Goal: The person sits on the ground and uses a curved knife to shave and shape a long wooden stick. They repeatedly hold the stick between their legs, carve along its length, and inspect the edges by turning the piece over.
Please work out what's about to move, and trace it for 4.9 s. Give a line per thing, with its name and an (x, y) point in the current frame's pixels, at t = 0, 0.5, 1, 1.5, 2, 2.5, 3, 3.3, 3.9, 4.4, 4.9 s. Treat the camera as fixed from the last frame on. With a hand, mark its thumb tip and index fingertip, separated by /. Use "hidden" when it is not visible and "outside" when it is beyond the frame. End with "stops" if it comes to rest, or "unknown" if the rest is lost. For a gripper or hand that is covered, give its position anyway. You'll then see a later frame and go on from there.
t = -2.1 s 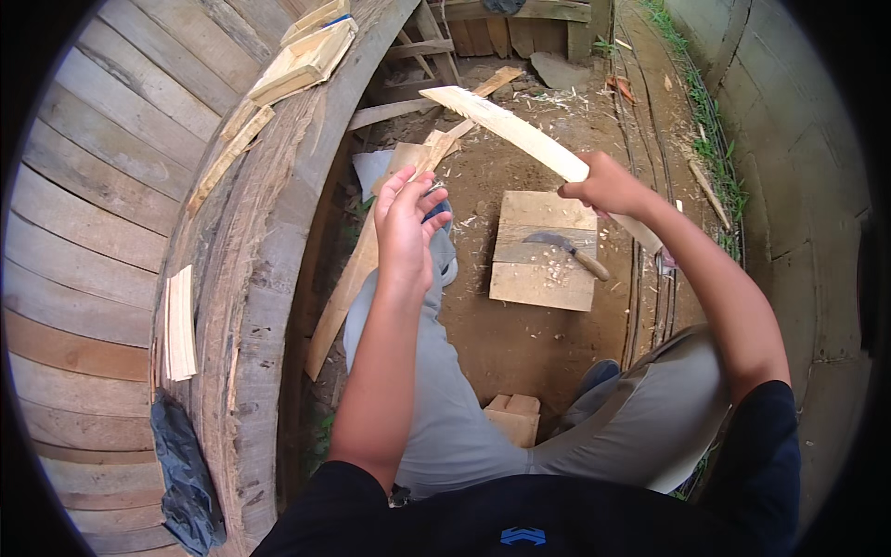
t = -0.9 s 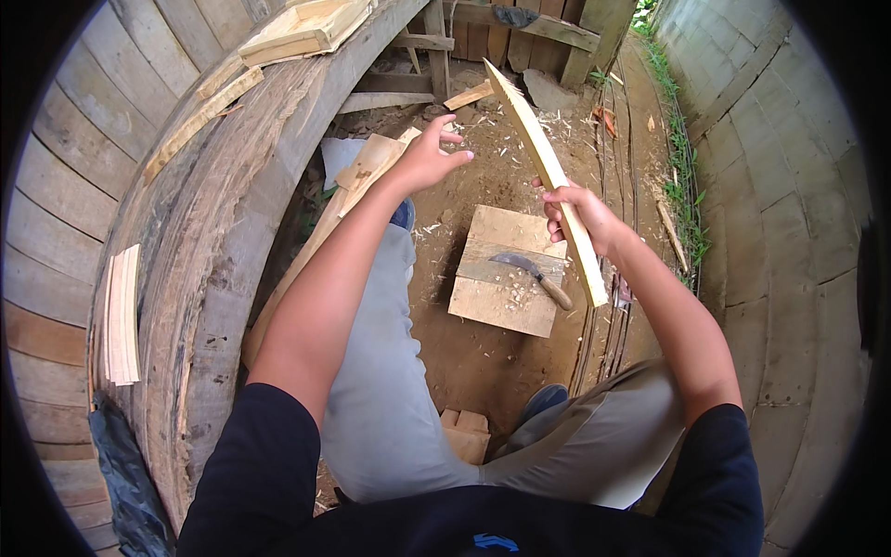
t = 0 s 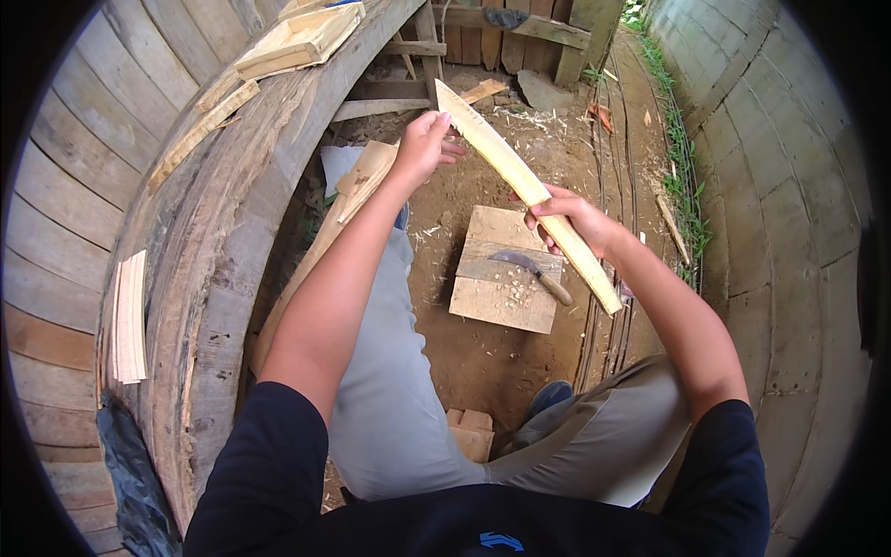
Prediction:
long pointed wooden stick: (532, 192) (555, 199) (565, 206) (555, 220) (513, 305) (490, 335) (477, 342) (445, 308) (492, 356) (500, 388) (503, 392)
curved knife with wooden handle: (536, 272) (536, 272) (536, 272) (536, 272) (542, 275) (548, 278) (559, 270) (510, 322) (565, 298) (564, 356) (554, 350)
left hand: (447, 114)/(458, 121) (474, 140)/(468, 119) (466, 125)/(468, 115) (496, 150)/(477, 129) (531, 263)/(538, 274) (512, 298)/(512, 313) (497, 305)/(489, 309) (452, 270)/(449, 278) (513, 327)/(505, 328) (522, 362)/(516, 362) (529, 357)/(522, 363)
right hand: (536, 208)/(518, 202) (554, 199)/(539, 205) (545, 207)/(543, 199) (541, 189)/(539, 198) (502, 294)/(514, 279) (553, 286)/(563, 269) (562, 288)/(571, 283) (517, 323)/(528, 334) (571, 308)/(579, 323) (565, 362)/(581, 372) (560, 354)/(571, 371)

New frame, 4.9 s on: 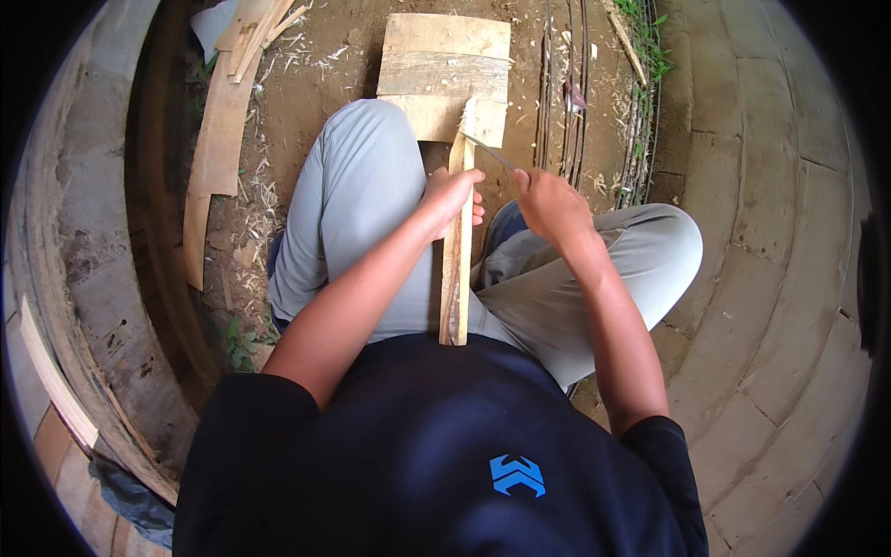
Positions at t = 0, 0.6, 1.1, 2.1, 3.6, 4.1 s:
curved knife with wooden handle: (511, 167) (508, 169) (503, 171) (507, 182) (490, 175) (494, 169)
right hand: (522, 173)/(533, 191) (517, 178)/(534, 195) (506, 186)/(523, 200) (512, 191)/(529, 205) (487, 189)/(501, 208) (491, 179)/(506, 194)

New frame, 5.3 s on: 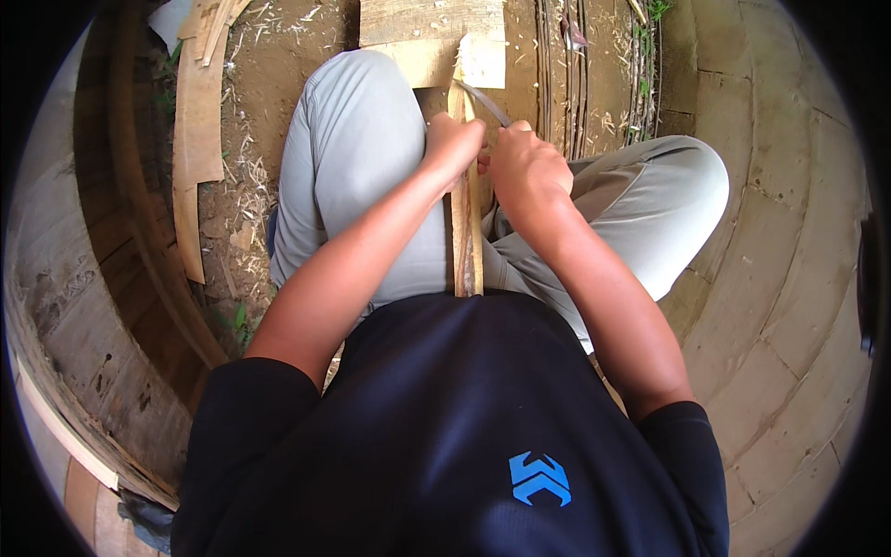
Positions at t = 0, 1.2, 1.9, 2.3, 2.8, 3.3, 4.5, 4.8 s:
long pointed wooden stick: (464, 168) (465, 166) (464, 168) (463, 166) (461, 166) (461, 166) (484, 132) (512, 121)
curved knife with wooden handle: (504, 121) (514, 126) (502, 125) (495, 117) (504, 115) (500, 120) (583, 41) (592, 41)
left hand: (482, 125)/(483, 137) (484, 121)/(479, 129) (482, 125)/(483, 136) (482, 122)/(481, 135) (483, 118)/(480, 126) (482, 125)/(479, 132) (510, 104)/(504, 101) (539, 107)/(530, 92)
right hand: (503, 140)/(521, 155) (522, 132)/(539, 148) (496, 152)/(518, 156) (493, 137)/(507, 149) (506, 123)/(523, 139) (499, 151)/(518, 147) (552, 35)/(549, 60) (560, 33)/(554, 45)

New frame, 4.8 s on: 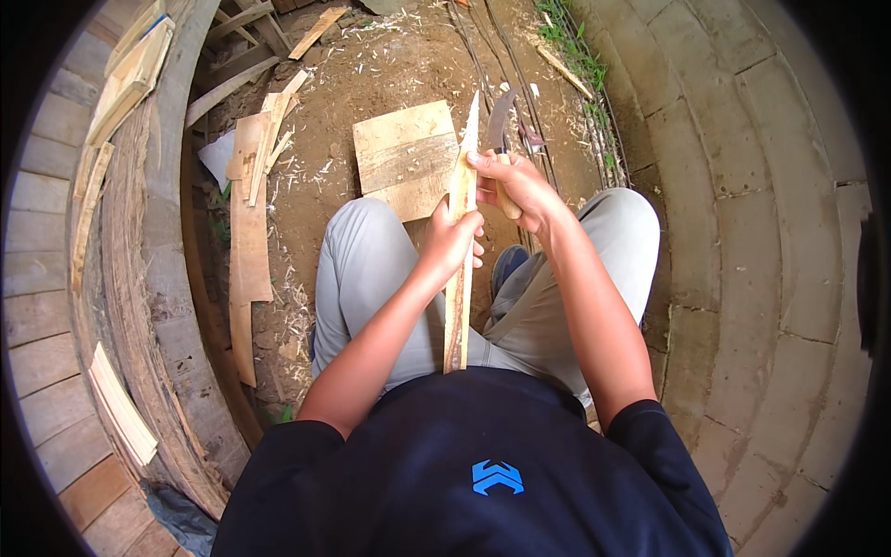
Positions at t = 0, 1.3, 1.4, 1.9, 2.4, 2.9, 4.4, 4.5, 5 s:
long pointed wooden stick: (461, 231) (447, 229) (446, 229) (448, 226) (446, 226) (446, 228) (446, 229) stops

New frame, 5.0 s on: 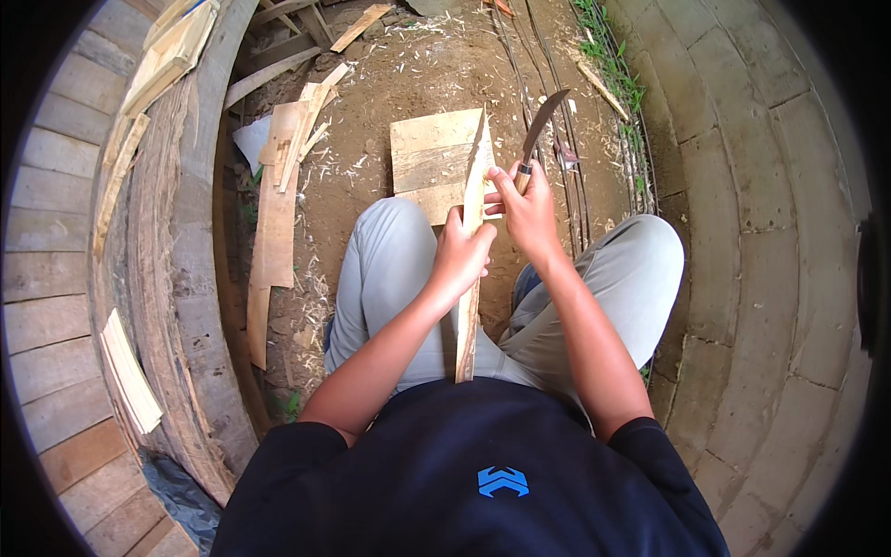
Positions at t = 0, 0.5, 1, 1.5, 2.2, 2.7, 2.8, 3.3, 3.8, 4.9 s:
long pointed wooden stick: (471, 242) (466, 273) (470, 279) (472, 281) (473, 284) (469, 284) (467, 284) (465, 283) (466, 283) (469, 289)
curved knife with wooden handle: (525, 162) (514, 215) (517, 243) (512, 253) (507, 253) (498, 251) (496, 252) (520, 229) (505, 235) (495, 243)
left hand: (489, 227)/(479, 217) (478, 238)/(464, 234) (486, 250)/(480, 251) (486, 254)/(481, 256) stops
right hand: (498, 170)/(509, 178) (516, 219)/(532, 229) (525, 248)/(537, 265) (520, 258)/(532, 269) (521, 285)/(521, 281) (488, 280)/(505, 281) (487, 279)/(503, 280) (529, 248)/(534, 252) (513, 239)/(524, 251) (501, 284)/(503, 273)

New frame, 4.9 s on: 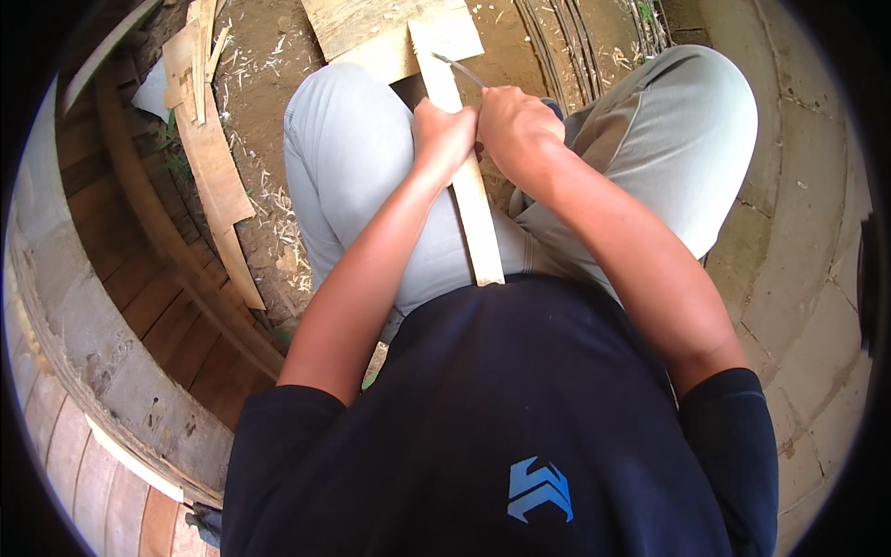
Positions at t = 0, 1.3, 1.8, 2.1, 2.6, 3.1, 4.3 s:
long pointed wooden stick: (461, 153) (458, 138) (464, 128) (460, 133) (463, 139) (466, 145) (466, 148)
curved knife with wooden handle: (482, 86) (503, 50) (511, 33) (507, 46) (498, 63) (492, 77) (477, 81)
left hand: (470, 108)/(468, 109) (467, 97)/(457, 96) (458, 82)/(463, 92) (457, 88)/(456, 101) (478, 116)/(468, 115) (476, 128)/(471, 121) (474, 124)/(476, 121)
right hand: (502, 139)/(501, 123) (518, 56)/(538, 81) (523, 39)/(554, 63) (517, 49)/(552, 69) (507, 64)/(535, 81) (502, 82)/(528, 105) (490, 88)/(506, 107)

